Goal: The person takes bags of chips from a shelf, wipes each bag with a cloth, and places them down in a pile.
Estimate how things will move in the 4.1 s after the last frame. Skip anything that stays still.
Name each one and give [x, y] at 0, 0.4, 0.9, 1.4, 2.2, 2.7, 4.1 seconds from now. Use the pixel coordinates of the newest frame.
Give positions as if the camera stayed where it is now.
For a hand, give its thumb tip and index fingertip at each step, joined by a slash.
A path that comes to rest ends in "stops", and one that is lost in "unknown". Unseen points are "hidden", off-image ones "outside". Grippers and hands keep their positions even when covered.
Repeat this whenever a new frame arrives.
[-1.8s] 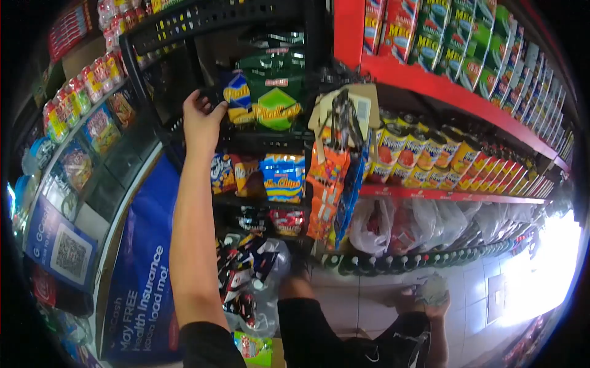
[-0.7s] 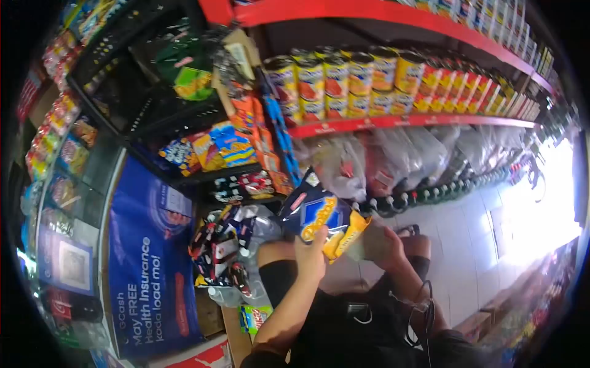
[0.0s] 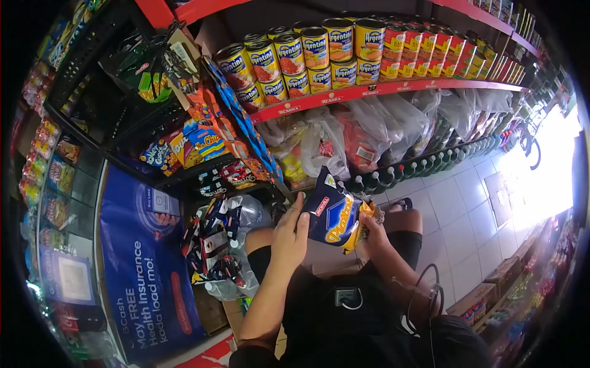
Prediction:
blue Piattos chip bag: [336, 215] [334, 215] [334, 217] [327, 217] [329, 218] [333, 203] [314, 207]
grey wiping cloth: [371, 217] [370, 221] [371, 223] [329, 203] [339, 180] [356, 200] [351, 215]
left hand: [306, 215]/[301, 196] [311, 215]/[309, 199] [295, 213]/[309, 202] [307, 207]/[320, 198] [303, 207]/[316, 197] [293, 204]/[310, 188] [282, 208]/[291, 219]
right hand: [362, 214]/[356, 208] [362, 216]/[354, 209] [362, 217]/[355, 210] [334, 225]/[335, 197] [329, 194]/[337, 172] [345, 210]/[350, 192] [356, 209]/[349, 205]

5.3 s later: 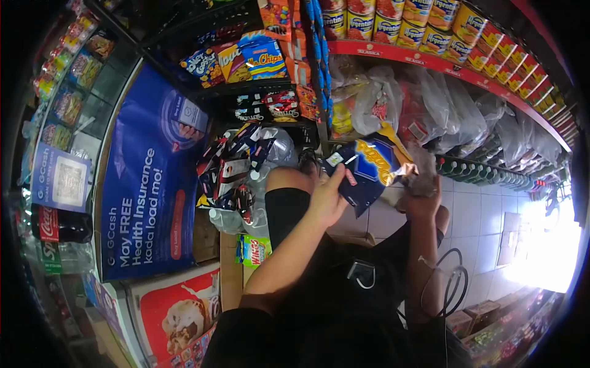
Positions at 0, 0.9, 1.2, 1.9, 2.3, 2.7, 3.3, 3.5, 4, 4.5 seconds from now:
blue Piattos chip bag: [367, 167] [215, 133] [216, 133] [209, 116] [212, 122] stops
grey wiping cloth: [419, 171] [423, 199] [422, 194] [421, 194] [416, 191] [418, 192] [419, 193] [420, 194] [411, 186] [416, 191]
left hand: [337, 166]/[343, 164] [211, 139]/[208, 129] [214, 140]/[206, 130] [212, 126]/[196, 117] [256, 127]/[261, 115] [330, 309]/[332, 85] [263, 81]/[269, 72] [192, 7]/[189, 4] outside outside
right hand: [434, 175]/[420, 162] [446, 199]/[434, 187] [441, 195]/[431, 187] [438, 192]/[426, 184] [437, 189]/[421, 178] [436, 191]/[425, 182] [440, 191]/[426, 179] [438, 193]/[427, 183] [430, 183]/[417, 176] [433, 187]/[419, 175]

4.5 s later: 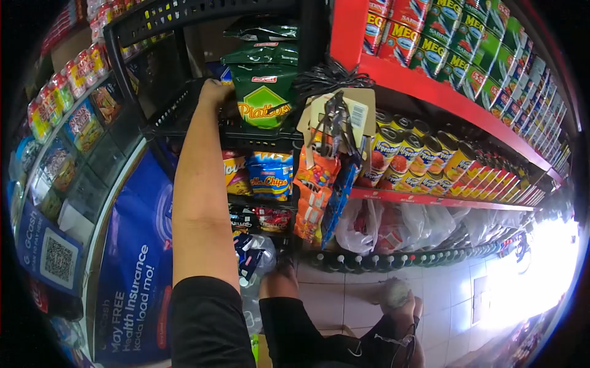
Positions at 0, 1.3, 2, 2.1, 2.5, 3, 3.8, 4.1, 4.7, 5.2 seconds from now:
blue Piattos chip bag: [219, 73] [358, 292] [349, 298] [351, 298] [357, 303] [374, 290] [370, 288] [365, 289] [361, 301] [347, 283]
grey wiping cloth: [395, 294] [387, 280] [373, 295] [369, 300] [390, 279] [387, 307] [405, 291] [376, 298] [387, 276] [388, 278]
left hand: [227, 84]/[218, 86] [366, 301]/[358, 282] [362, 309]/[352, 285] [364, 309]/[353, 285] [364, 312]/[351, 291] [378, 307]/[366, 281] [347, 287]/[348, 288] [360, 291]/[362, 288] [351, 293]/[352, 297] [323, 284]/[330, 278]
right hand: [410, 290]/[397, 282] [374, 300]/[380, 279] [373, 301]/[374, 287] [372, 305]/[373, 292] [391, 288]/[395, 275] [400, 293]/[383, 286] [407, 292]/[403, 286] [375, 311]/[381, 291] [375, 291]/[389, 271] [377, 291]/[370, 286]

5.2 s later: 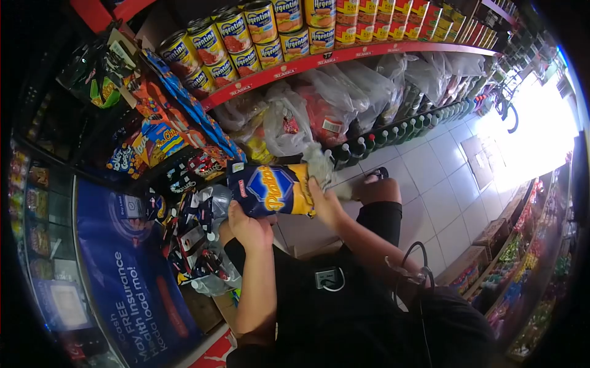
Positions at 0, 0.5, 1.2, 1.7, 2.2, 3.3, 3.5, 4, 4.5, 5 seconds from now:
blue Piattos chip bag: [272, 190] [283, 184] [324, 201] [328, 188] [320, 200] [284, 197] [244, 201] [124, 244] [154, 226] [154, 226]
grey wiping cloth: [319, 166] [300, 177] [321, 165] [336, 156] [347, 152] [340, 173] [355, 185] [350, 183] [345, 188] [350, 185]
left hand: [233, 200]/[240, 191] [269, 196]/[278, 195] [290, 195]/[294, 193] [288, 208]/[289, 184] [286, 197]/[297, 191] [243, 211]/[258, 197] [204, 226]/[216, 208] [128, 259]/[117, 252] [176, 239]/[163, 235] [204, 214]/[217, 202]
right hand: [309, 185]/[305, 182] [294, 193]/[303, 178] [342, 189]/[318, 193] [366, 166]/[346, 167] [356, 177]/[353, 166] [349, 173]/[341, 171] [366, 173]/[352, 171] [358, 179]/[349, 174] [357, 181]/[345, 175] [365, 173]/[347, 170]

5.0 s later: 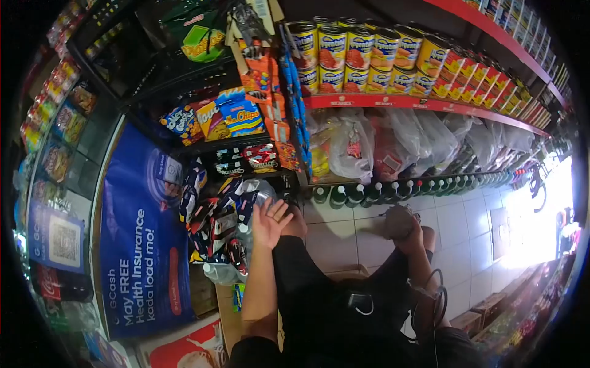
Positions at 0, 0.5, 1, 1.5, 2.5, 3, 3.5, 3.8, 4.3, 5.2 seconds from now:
green Piattos chip bag: [200, 37] [200, 37] [200, 37] [200, 37] [148, 66] [340, 212] [349, 214] [350, 227] [347, 208] [346, 222]
grey wiping cloth: [397, 223] [395, 220] [396, 221] [402, 221] [396, 221] [382, 229] [382, 212] [368, 199] [360, 236] [384, 197]
left hand: [254, 206]/[271, 199] [248, 213]/[264, 204] [251, 212]/[267, 203] [168, 100]/[187, 93] [105, 106]/[107, 79] [304, 215]/[316, 204] [347, 213]/[351, 210] [354, 218]/[360, 209] [343, 213]/[350, 206] [336, 222]/[346, 218]
right hand: [414, 216]/[399, 209] [412, 215]/[398, 210] [414, 215]/[399, 210] [417, 216]/[402, 208] [411, 216]/[395, 209] [386, 208]/[368, 200] [381, 231]/[379, 220] [370, 221]/[373, 190] [365, 247]/[363, 221] [377, 207]/[376, 196]

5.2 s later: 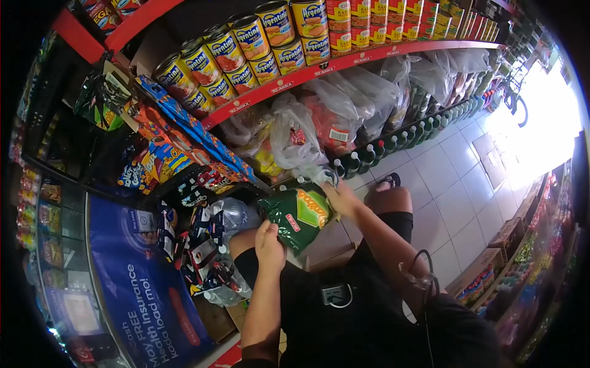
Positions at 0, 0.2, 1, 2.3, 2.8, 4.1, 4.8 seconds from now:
green Piattos chip bag: [300, 214] [280, 208] [337, 197] [218, 219] [258, 248] hidden hidden
grey wiping cloth: [323, 178] [327, 191] [371, 183] [368, 194] [369, 193] [365, 196] [373, 200]
left hand: [274, 222]/[282, 215] [252, 222]/[257, 209] [302, 230]/[298, 205] [201, 236]/[211, 225] [245, 259]/[253, 251] [133, 200]/[140, 195] [71, 113]/[68, 108]
right hand: [318, 191]/[316, 180] [327, 204]/[322, 199] [365, 178]/[347, 173] [390, 185]/[372, 183] [389, 185]/[372, 185] [388, 186]/[369, 185] [395, 191]/[377, 187]

